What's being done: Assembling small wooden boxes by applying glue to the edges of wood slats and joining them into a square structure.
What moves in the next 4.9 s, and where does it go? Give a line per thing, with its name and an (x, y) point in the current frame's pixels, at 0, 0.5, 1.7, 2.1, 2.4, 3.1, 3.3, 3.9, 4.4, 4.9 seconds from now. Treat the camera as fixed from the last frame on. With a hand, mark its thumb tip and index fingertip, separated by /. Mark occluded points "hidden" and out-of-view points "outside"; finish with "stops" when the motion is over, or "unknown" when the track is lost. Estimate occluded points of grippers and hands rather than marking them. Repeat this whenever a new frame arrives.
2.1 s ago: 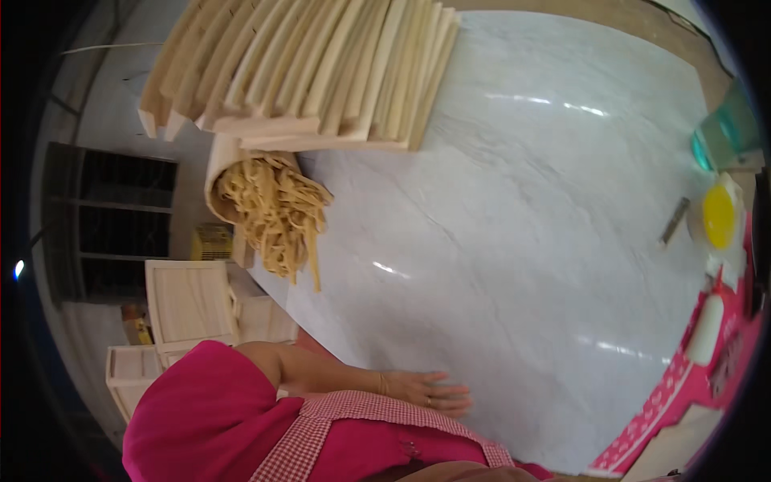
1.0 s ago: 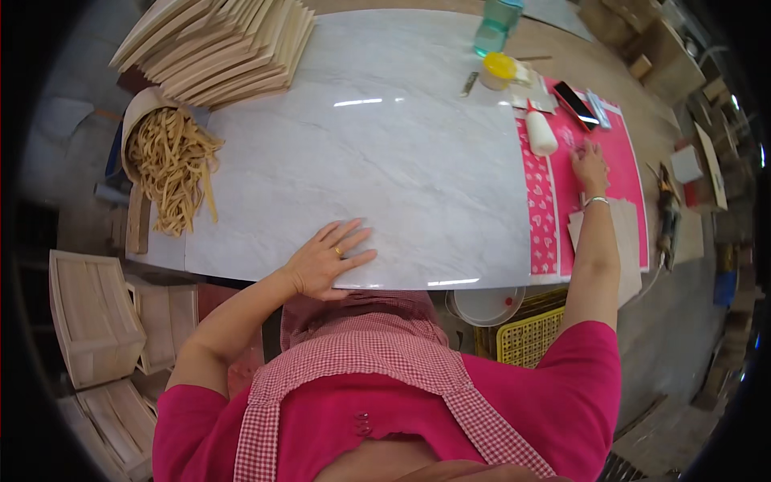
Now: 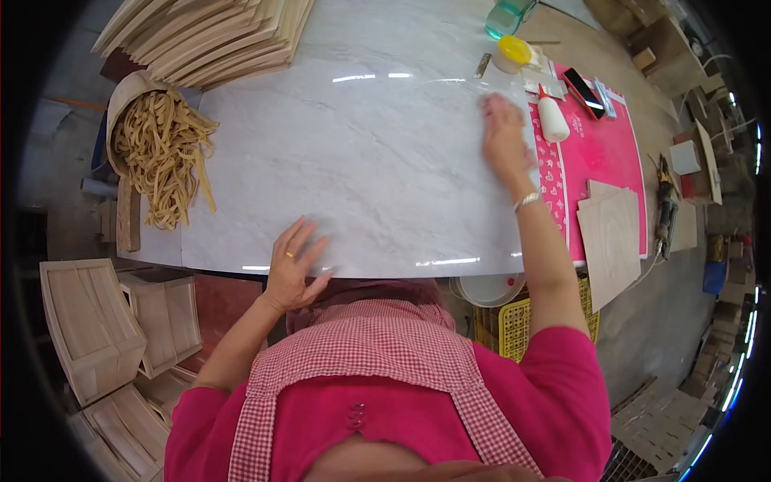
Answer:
pink wiping cloth: (498, 111) (519, 129) (525, 219) (295, 213) (437, 164) (328, 216) (559, 103) (587, 145) stops
left hand: (327, 272)/(326, 239) (291, 281)/(273, 256) (294, 286)/(276, 261) (297, 295)/(275, 273) (272, 312)/(248, 295) (247, 283)/(228, 261) (260, 267)/(243, 243) (133, 58)/(107, 47) (110, 19)/(118, 36) (108, 13)/(116, 22)
right hand: (491, 118)/(490, 102) (511, 136)/(514, 123) (515, 248)/(521, 222) (302, 251)/(283, 226) (433, 187)/(425, 160) (324, 223)/(322, 213) (553, 95)/(561, 102) (509, 38)/(512, 23) outside outside

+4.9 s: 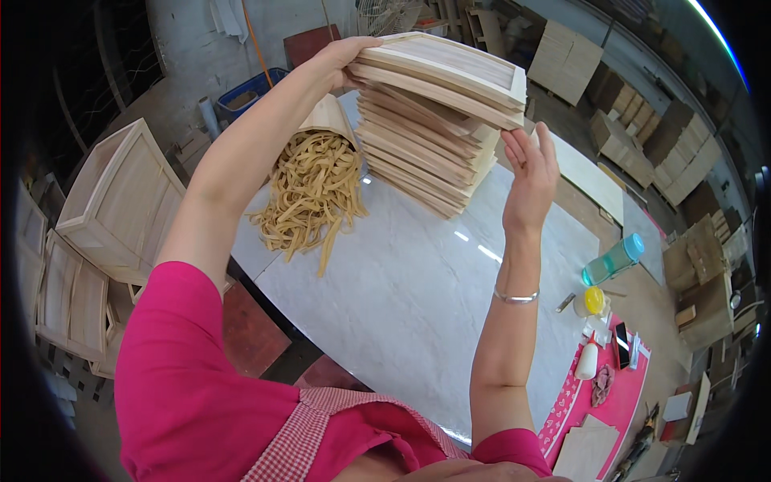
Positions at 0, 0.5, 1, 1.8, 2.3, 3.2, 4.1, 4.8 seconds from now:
framed wooden panel: (434, 96) (471, 161) (595, 266) (494, 337) (462, 330) (431, 337) (390, 333) (374, 331)
framed wooden panel: hidden hidden hidden hidden hidden (454, 343) (442, 367) (430, 376)
framed wooden panel: (446, 63) (494, 111) (640, 270) (481, 426) (489, 415) (502, 394) stops
left hand: (382, 38)/(373, 48) (404, 98)/(408, 103) (451, 287)/(460, 249) (431, 341)/(446, 338) (397, 371)/(406, 381) (397, 371)/(396, 369) (351, 366)/(351, 355) (325, 354)/(329, 345)
right hand: (531, 137)/(536, 125) (490, 142)/(488, 143) (583, 300)/(640, 308) (444, 368)/(462, 343) (511, 283)/(528, 272) (479, 296)/(500, 289) (452, 286)/(481, 280) (435, 294)/(449, 291)

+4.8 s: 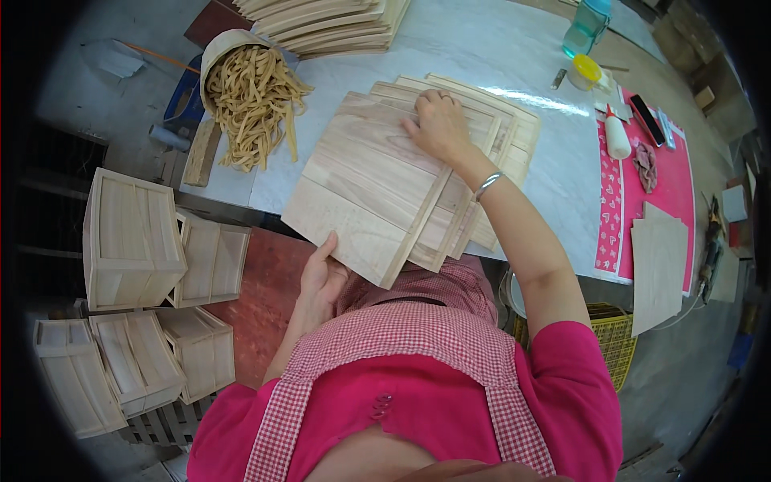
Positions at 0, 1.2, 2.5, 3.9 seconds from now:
white glue bottle with red nozzle: (617, 136) (617, 136) (474, 75) (448, 74)
framed wooden panel: (367, 184) (380, 187) stops
framed wooden panel: (448, 205) (449, 200) (467, 193) (469, 200)
framed wooden panel: (472, 199) (476, 192) (484, 184) (482, 193)
left hand: (334, 232)/(339, 224) (352, 238)/(354, 231) (355, 240)/(355, 238) (359, 240)/(356, 239)
right hand: (408, 118)/(422, 109) (480, 93)/(493, 81) (470, 69)/(491, 62) (442, 69)/(464, 57)

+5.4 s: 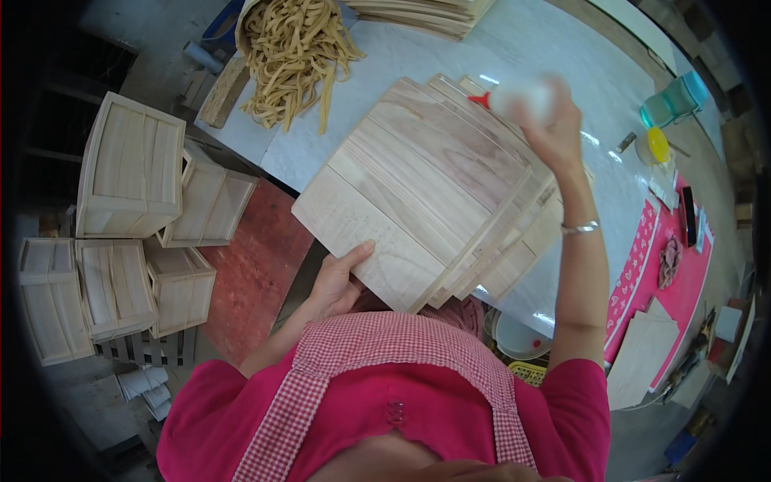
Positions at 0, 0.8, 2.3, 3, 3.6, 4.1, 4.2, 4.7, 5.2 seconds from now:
white glue bottle with red nozzle: (518, 102) (474, 91) (570, 220) (507, 285) (469, 316) (558, 279) (580, 254) (589, 212) (533, 284)
framed wooden panel: (496, 235) hidden (478, 228) (491, 222) (490, 221) (476, 221) (475, 215) (473, 213) (477, 207)
left hand: (369, 245)/(368, 235) (373, 245)/(372, 233) (356, 229)/(364, 224) (361, 222)/(368, 213) (366, 222)/(369, 210) (371, 242)/(387, 232) (374, 243)/(391, 233) (372, 242)/(386, 233) (372, 237)/(385, 228)
right hand: (517, 99)/(538, 82) (469, 89)/(498, 76) (583, 222)/(589, 215) (515, 287)/(532, 273) (474, 320)/(496, 305) (573, 290)/(579, 278) (593, 263)/(596, 257) (603, 212)/(602, 216) (544, 284)/(553, 275)

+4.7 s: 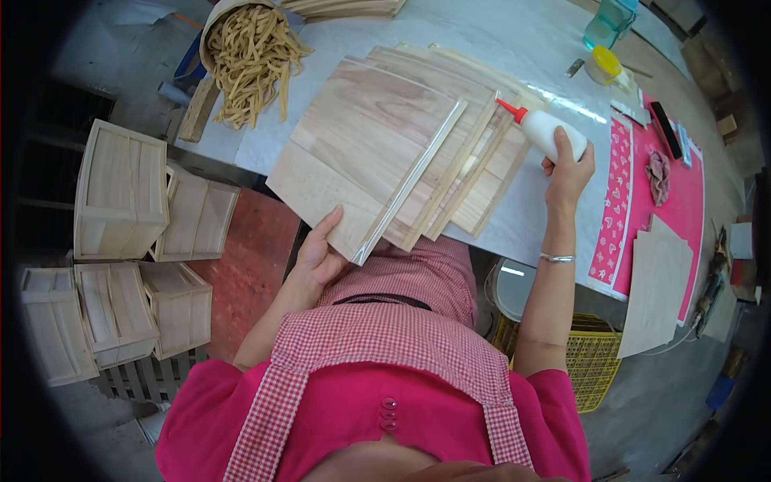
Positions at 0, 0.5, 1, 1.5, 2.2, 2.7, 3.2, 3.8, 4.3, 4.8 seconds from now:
white glue bottle with red nozzle: (549, 133) (507, 217) (484, 250) (540, 220) (566, 134) (539, 194) (506, 250) (540, 236) (587, 146) (577, 167)
framed wooden panel: (366, 154) (366, 151) (364, 155) (363, 155) (364, 155) (362, 156) (360, 154) (360, 144) (357, 143) (353, 143)
framed wooden panel: (436, 166) (438, 162) (437, 168) (439, 167) (438, 157) (439, 160) (432, 164) (432, 154) (425, 147) (425, 147)
framed wooden panel: (467, 166) (467, 166) (467, 166) (470, 166) (471, 161) (470, 166) (465, 170) (463, 155) (465, 149) (465, 149)
left hand: (338, 207)/(355, 202) (338, 203)/(353, 198) (335, 201)/(359, 195) (329, 209)/(360, 197) (328, 212)/(359, 204) (325, 209)/(357, 200) (325, 205)/(355, 198) (324, 187)/(350, 182) (288, 213)/(335, 204) (292, 214)/(339, 208)
right hand: (562, 127)/(565, 135) (518, 209)/(529, 202) (495, 244)/(508, 233) (559, 221)/(559, 214) (578, 128)/(579, 138) (553, 186)/(557, 185) (512, 245)/(524, 233) (558, 237)/(559, 227) (599, 141)/(598, 151) (587, 158)/(588, 169)

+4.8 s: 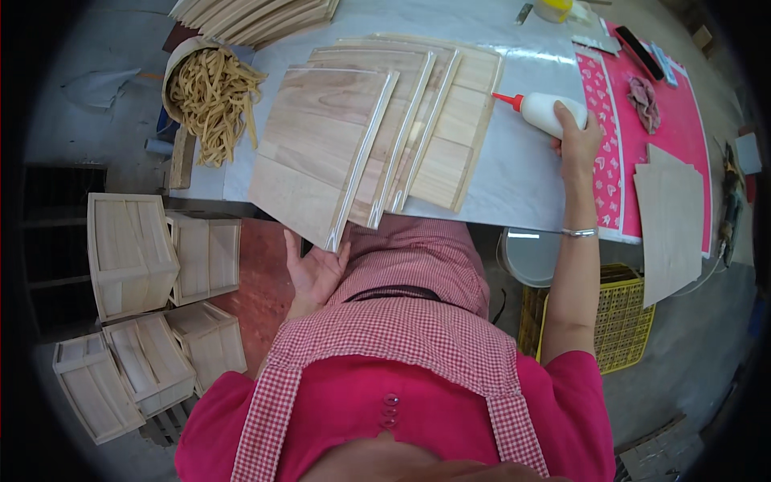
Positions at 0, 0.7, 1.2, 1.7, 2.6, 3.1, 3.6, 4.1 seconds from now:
white glue bottle with red nozzle: (549, 113) (522, 227) (516, 232) (609, 122) (590, 70) stops
framed wooden panel: (323, 151) (320, 149) (318, 147) (320, 154) (247, 168) (197, 169) (174, 164) (168, 176)
framed wooden panel: (393, 133) (393, 133) (393, 133) (393, 133) (352, 124) (373, 100) (322, 14) outside
left hand: (282, 232)/(326, 216) (285, 231)/(330, 217) (285, 231)/(329, 218) (279, 232)/(318, 212) (216, 214)/(234, 183) (198, 253)/(206, 215) (186, 249)/(188, 211) (185, 261)/(187, 223)
right hand: (558, 102)/(564, 114) (531, 220)/(542, 213) (530, 225)/(538, 214) (616, 129)/(623, 131) (355, 190)/(350, 130) (337, 180)/(323, 150) (342, 89)/(288, 51) outside

